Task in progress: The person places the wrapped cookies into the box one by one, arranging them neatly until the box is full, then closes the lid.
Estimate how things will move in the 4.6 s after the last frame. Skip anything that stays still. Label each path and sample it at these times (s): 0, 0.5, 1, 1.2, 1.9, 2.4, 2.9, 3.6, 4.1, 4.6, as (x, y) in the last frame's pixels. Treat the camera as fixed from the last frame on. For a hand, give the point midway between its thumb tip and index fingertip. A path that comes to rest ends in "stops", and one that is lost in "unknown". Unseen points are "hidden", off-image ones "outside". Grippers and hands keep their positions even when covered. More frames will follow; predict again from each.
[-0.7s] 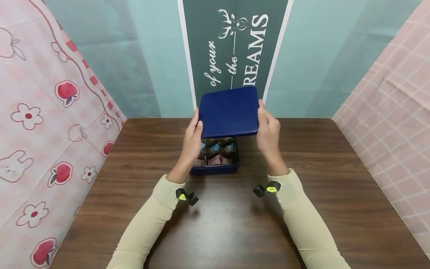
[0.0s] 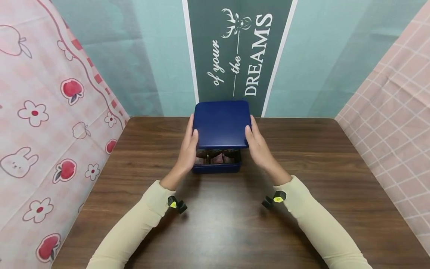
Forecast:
dark blue square tin lid: (222, 125) (217, 135) (216, 143) stops
left hand: (197, 121) (193, 132) (194, 140) (194, 142) (196, 143) (188, 146) (193, 157) (194, 156) (189, 155) (179, 136)
right hand: (254, 119) (249, 131) (245, 139) (244, 141) (242, 142) (248, 129) (237, 124) (237, 124) (240, 124) (245, 142)

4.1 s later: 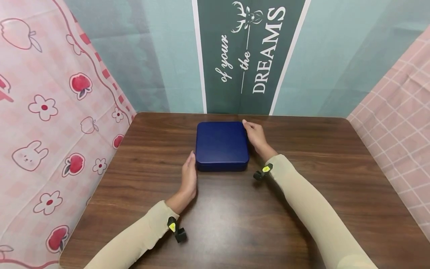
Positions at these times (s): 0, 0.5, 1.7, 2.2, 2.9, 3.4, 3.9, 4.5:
dark blue square tin lid: (222, 143) (222, 143) (222, 142) (222, 142) (223, 144) (229, 151) (234, 157) hidden
dark blue cookie tin base with compartments: (222, 150) (222, 150) (222, 150) (222, 150) (223, 151) (229, 159) (234, 165) hidden
left hand: (196, 153) (185, 133) (199, 125) (197, 128) (201, 134) (207, 141) (210, 147) unknown
right hand: (247, 122) (253, 141) (255, 143) (249, 126) (248, 132) (254, 139) unknown

